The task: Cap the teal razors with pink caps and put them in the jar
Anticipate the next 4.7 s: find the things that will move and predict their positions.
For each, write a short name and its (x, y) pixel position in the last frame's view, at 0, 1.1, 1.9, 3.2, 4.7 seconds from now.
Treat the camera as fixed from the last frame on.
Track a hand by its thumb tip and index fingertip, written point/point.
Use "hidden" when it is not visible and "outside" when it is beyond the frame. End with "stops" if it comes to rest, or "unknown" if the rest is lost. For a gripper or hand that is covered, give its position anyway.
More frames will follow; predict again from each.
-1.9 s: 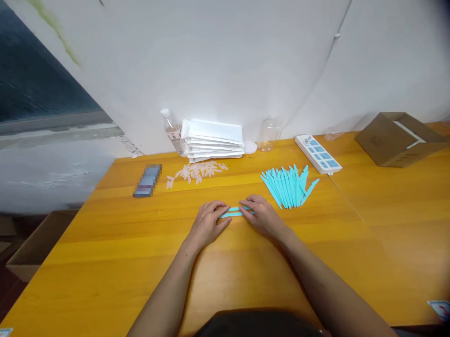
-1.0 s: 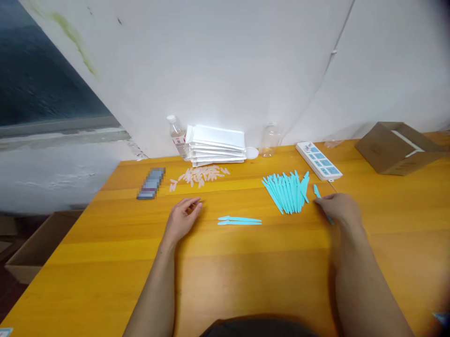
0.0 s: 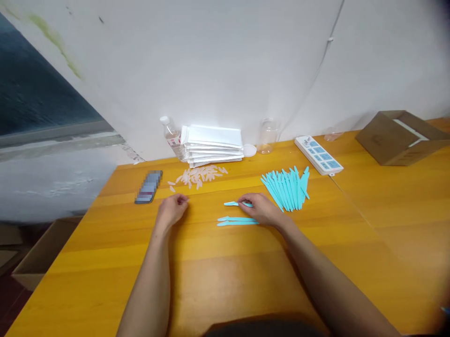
teal razor: (242, 204) (243, 204) (242, 206) (241, 217) (237, 217)
teal razor: hidden hidden (305, 189) (303, 187) (243, 207)
pink cap: (187, 198) (223, 202) (225, 206) hidden (223, 219)
left hand: (189, 202)/(188, 200) (220, 205)/(221, 204) (226, 209)/(226, 207) (226, 214)/(227, 199) (223, 208)/(221, 207)
right hand: (241, 204)/(237, 206) (242, 204)/(239, 206) (240, 206)/(238, 209) (299, 188)/(302, 189) (242, 207)/(237, 210)

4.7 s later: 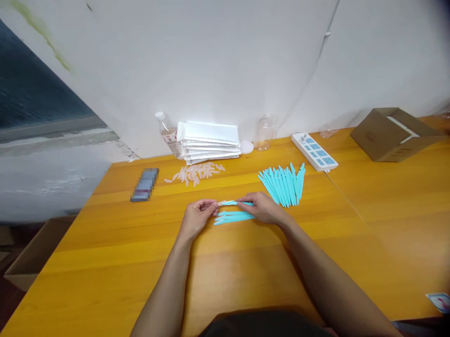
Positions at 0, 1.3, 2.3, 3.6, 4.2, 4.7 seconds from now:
teal razor: (234, 221) (243, 230) (231, 228) stops
teal razor: (234, 217) (244, 227) (230, 223) stops
teal razor: (234, 213) (244, 223) (231, 220) stops
teal razor: (239, 203) (242, 221) (231, 216) stops
teal razor: hidden (292, 186) (236, 189) (228, 210) (231, 213) (231, 213)
pink cap: (221, 203) hidden (218, 221) stops
pink cap: hidden hidden (190, 181) (225, 218) (220, 219) (220, 219)
left hand: (219, 204)/(218, 204) (240, 236)/(245, 218) (196, 185)/(195, 188) (228, 215)/(229, 218) (188, 188)/(184, 185) (197, 188)/(197, 187)
right hand: (239, 203)/(234, 206) (292, 186)/(293, 188) (237, 195)/(238, 198) (230, 214)/(236, 218) (261, 189)/(263, 189) (260, 189)/(264, 188)

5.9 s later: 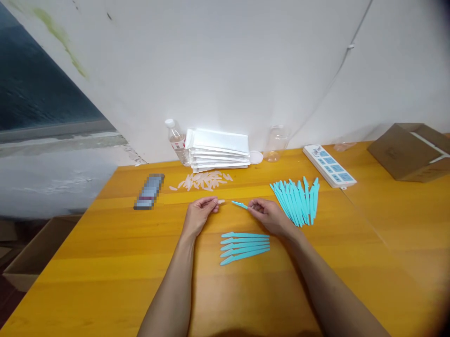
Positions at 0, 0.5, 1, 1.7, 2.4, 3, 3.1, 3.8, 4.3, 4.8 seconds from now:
teal razor: (248, 209) (248, 215) (247, 236) (244, 242) stops
teal razor: hidden hidden hidden (290, 205) (290, 204) (242, 211) (243, 212) (244, 211) (246, 212) (243, 222)
pink cap: (221, 202) (235, 212) (230, 235) (225, 245) stops
pink cap: hidden hidden hidden hidden (213, 197) (222, 209) (223, 208) (227, 209) (226, 208) (232, 223)
left hand: (217, 200)/(217, 198) (232, 211)/(232, 209) (237, 236)/(240, 236) (208, 199)/(207, 187) (212, 199)/(212, 198) (220, 207)/(222, 207) (221, 207)/(222, 206) (223, 208)/(224, 208) (222, 207)/(223, 207) (231, 223)/(232, 224)
right hand: (248, 208)/(247, 211) (244, 213)/(245, 216) (259, 200)/(261, 207) (287, 198)/(290, 200) (286, 197)/(284, 199) (245, 211)/(241, 213) (246, 211)/(242, 214) (245, 214)/(242, 214) (247, 211)/(250, 223) (241, 221)/(241, 224)

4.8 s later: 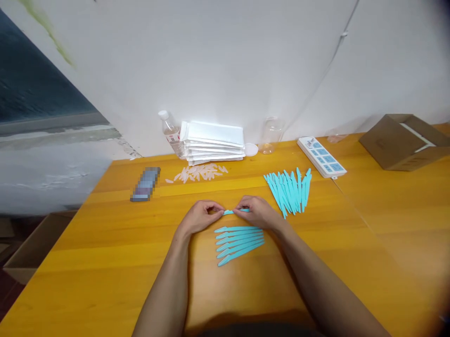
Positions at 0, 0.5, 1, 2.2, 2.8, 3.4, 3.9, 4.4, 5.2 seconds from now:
teal razor: (241, 253) (241, 253) (241, 253) (241, 253) (241, 253) (241, 253) (241, 253) (249, 275) (242, 286)
teal razor: (240, 247) (240, 247) (240, 247) (240, 247) (240, 247) (240, 247) (240, 247) (247, 269) (240, 280)
teal razor: (240, 242) (240, 242) (240, 242) (240, 242) (240, 242) (240, 242) (240, 242) (249, 263) hidden
teal razor: (240, 238) (240, 238) (240, 238) (240, 238) (240, 238) (240, 238) (240, 238) (251, 257) hidden
teal razor: (239, 233) (239, 233) (239, 233) (239, 233) (239, 233) (239, 233) (239, 233) (251, 254) hidden
teal razor: (238, 228) (238, 228) (238, 228) (238, 228) (238, 228) (238, 228) (238, 228) (252, 249) hidden
teal razor: (238, 212) (241, 228) (241, 228) (241, 228) (241, 228) (241, 228) (241, 228) (254, 245) hidden
teal razor: (274, 192) (275, 191) (275, 194) (236, 205) (236, 206) (236, 202) (237, 225) (253, 241) (240, 253)
teal razor: hidden hidden hidden hidden hidden hidden (273, 195) (273, 194) (261, 198)
pink cap: (226, 213) (223, 229) (223, 229) (223, 229) (223, 229) (223, 229) hidden hidden hidden
pink cap: hidden hidden hidden hidden (201, 186) (215, 203) (223, 224) (222, 232) (219, 247)
left hand: (226, 213)/(227, 214) (233, 222)/(235, 221) (216, 201)/(218, 200) (206, 184)/(207, 184) (201, 190)/(203, 188) (213, 203)/(212, 202) (234, 228)/(236, 215) (249, 264)/(262, 247) (214, 179)/(217, 178)
right hand: (236, 211)/(236, 213) (272, 193)/(281, 198) (271, 195)/(273, 198) (237, 205)/(236, 210) (237, 205)/(236, 211) (239, 202)/(236, 209) (238, 216)/(239, 220) (269, 193)/(272, 192) (261, 197)/(261, 196)

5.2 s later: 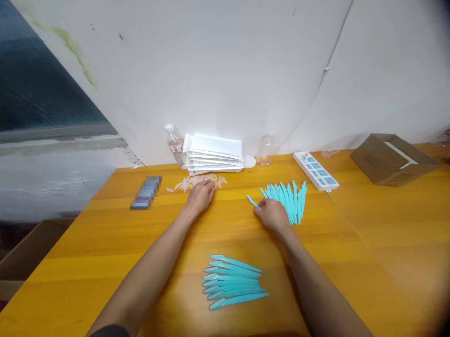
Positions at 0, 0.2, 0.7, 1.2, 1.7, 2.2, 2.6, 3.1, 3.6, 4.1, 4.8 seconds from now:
teal razor: (259, 208) (255, 209) (239, 212) (236, 212) (235, 216) (247, 237) (244, 249) (240, 261) stops
teal razor: hidden hidden hidden hidden (270, 206) (270, 204) (273, 203) (271, 201) (270, 201) (242, 216) (237, 223)
pink cap: hidden (213, 185) (213, 203) (220, 213) (226, 216) (233, 255) (227, 245) (219, 255) stops
pink cap: hidden hidden hidden hidden hidden hidden hidden (218, 185) (215, 193) (217, 208) (225, 220)
left hand: (213, 189)/(217, 188) (211, 190)/(215, 191) (210, 204)/(212, 203) (218, 214)/(219, 212) (224, 216)/(225, 215) (236, 253)/(240, 241) (229, 247)/(236, 248) (219, 187)/(218, 186) (215, 195)/(215, 197) (218, 209)/(218, 210) (229, 220)/(229, 220)
right hand: (258, 207)/(259, 206) (254, 211)/(254, 211) (239, 213)/(238, 214) (237, 211)/(235, 216) (235, 215)/(233, 219) (270, 204)/(272, 207) (274, 208)/(276, 209) (274, 206)/(274, 206) (272, 206)/(273, 204) (247, 219)/(245, 216) (242, 225)/(238, 223)

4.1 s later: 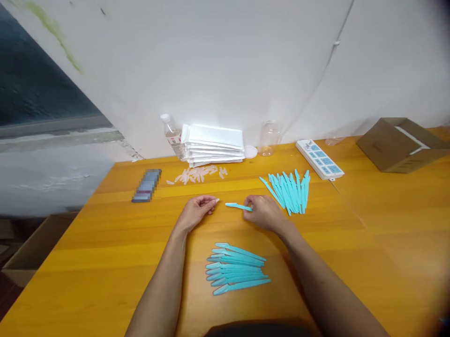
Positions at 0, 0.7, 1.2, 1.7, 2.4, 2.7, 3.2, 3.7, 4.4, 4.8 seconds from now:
teal razor: (243, 207) (239, 214) (239, 255) (239, 253) (239, 253) (239, 253) (239, 253) hidden hidden hidden
teal razor: (271, 192) (271, 192) (271, 191) (261, 197) (237, 206) (237, 207) (239, 217) (239, 257) stops
teal razor: hidden hidden hidden hidden hidden hidden (278, 194) (282, 194) (251, 197) (244, 202)
pink cap: (217, 199) (226, 211) (221, 253) hidden hidden hidden hidden hidden hidden hidden
pink cap: hidden hidden (221, 175) (221, 173) (216, 201) (218, 206) (227, 218) (221, 264) stops
pink cap: hidden hidden hidden hidden (225, 171) (225, 171) (225, 171) (225, 171) (222, 188) (221, 198)
left hand: (218, 201)/(218, 202) (230, 211)/(231, 211) (223, 255)/(228, 252) (221, 176)/(220, 178) (212, 200)/(207, 200) (215, 207)/(210, 207) (226, 220)/(225, 219) (213, 240)/(216, 236) (227, 174)/(229, 177) (222, 194)/(223, 191)
right hand: (248, 210)/(247, 208) (243, 216)/(239, 215) (270, 195)/(273, 192) (263, 199)/(263, 198) (239, 206)/(240, 208) (240, 207)/(241, 209) (238, 218)/(240, 220) (286, 195)/(293, 198) (256, 203)/(255, 202) (245, 204)/(246, 205)

